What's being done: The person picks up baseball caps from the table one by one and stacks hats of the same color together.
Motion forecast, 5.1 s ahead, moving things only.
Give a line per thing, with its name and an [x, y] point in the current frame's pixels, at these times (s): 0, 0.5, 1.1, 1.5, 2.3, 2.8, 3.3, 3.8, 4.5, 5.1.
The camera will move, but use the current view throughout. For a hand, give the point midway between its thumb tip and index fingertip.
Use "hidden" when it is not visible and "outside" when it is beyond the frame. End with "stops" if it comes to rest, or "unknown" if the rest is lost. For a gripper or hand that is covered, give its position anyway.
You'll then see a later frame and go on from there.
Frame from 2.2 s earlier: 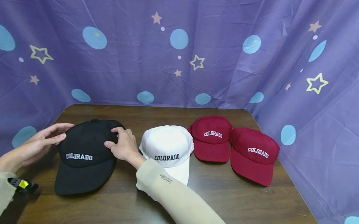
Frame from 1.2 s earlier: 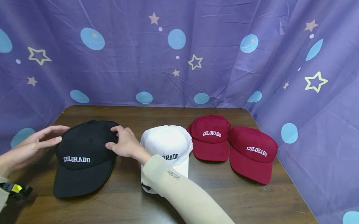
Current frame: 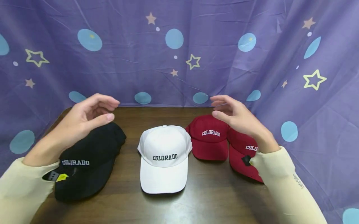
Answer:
red Colorado baseball cap: [209, 137] [209, 137] [209, 137] [214, 140] [212, 139] [213, 143] [219, 153] [219, 152] [218, 148] [217, 148]
left hand: [111, 110] [181, 118] [215, 130] [211, 134] [202, 126] [204, 123] [207, 134] [206, 132] [205, 126] [207, 124]
right hand: [207, 108] [239, 115] [223, 118] [216, 117] [217, 121] [221, 129] [225, 135] [224, 129] [222, 125] [245, 121]

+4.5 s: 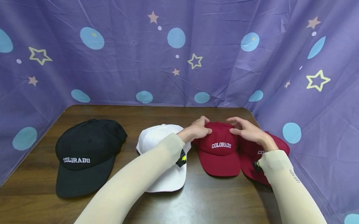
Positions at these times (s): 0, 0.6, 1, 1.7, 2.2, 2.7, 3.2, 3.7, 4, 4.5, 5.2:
red Colorado baseball cap: [255, 156] [255, 156] [255, 156] [263, 157] [264, 157] [275, 150] [255, 158] [239, 163] [234, 165] [229, 156] [222, 152]
left hand: [206, 125] [208, 124] [216, 133] [220, 142] [219, 143] [221, 137] [226, 129] [224, 145] [222, 146] [216, 129] [209, 129]
right hand: [223, 125] [246, 121] [269, 127] [272, 135] [276, 137] [287, 129] [268, 134] [248, 139] [246, 141] [244, 131] [233, 131]

